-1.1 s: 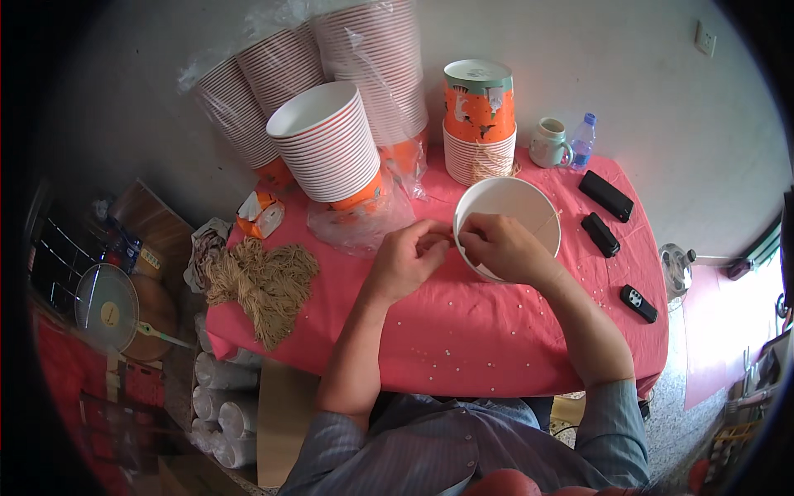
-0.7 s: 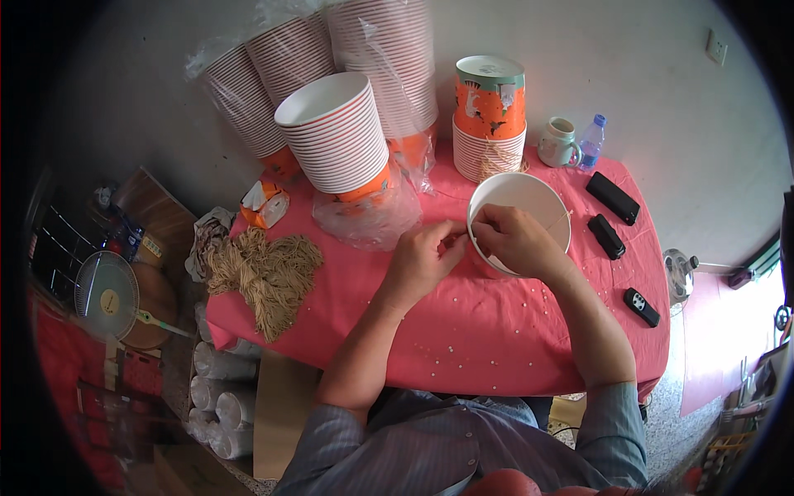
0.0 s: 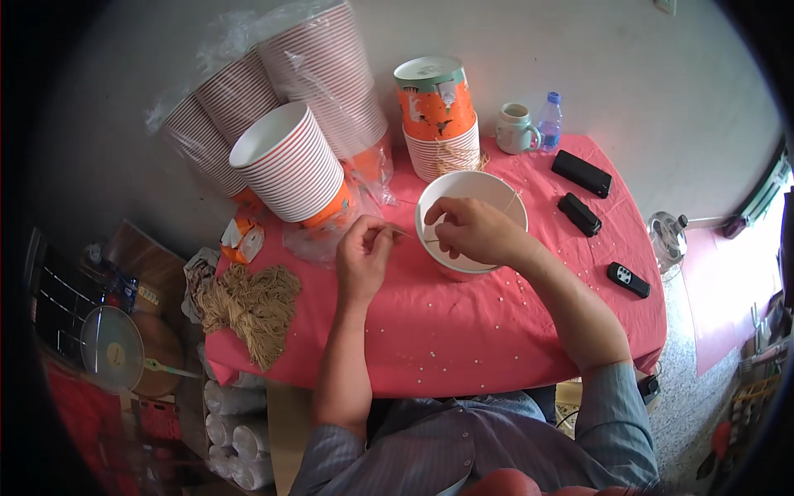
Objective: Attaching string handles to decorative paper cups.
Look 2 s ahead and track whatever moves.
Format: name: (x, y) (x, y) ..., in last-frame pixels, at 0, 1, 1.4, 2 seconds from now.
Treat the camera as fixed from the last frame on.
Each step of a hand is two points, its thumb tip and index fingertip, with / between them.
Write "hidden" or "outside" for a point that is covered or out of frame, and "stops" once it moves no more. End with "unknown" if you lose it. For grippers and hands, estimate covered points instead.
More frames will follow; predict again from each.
orange paper cup with white interior: (471, 223) (453, 227) stops
piece of tan string: (428, 241) (432, 235) (439, 233) (491, 214)
left hand: (390, 229)/(393, 230) (427, 241)/(421, 231) (379, 250)/(375, 233) (416, 270)/(419, 262)
right hand: (444, 230)/(435, 228) (445, 233)/(444, 226) (453, 225)/(454, 219) (428, 275)/(417, 264)

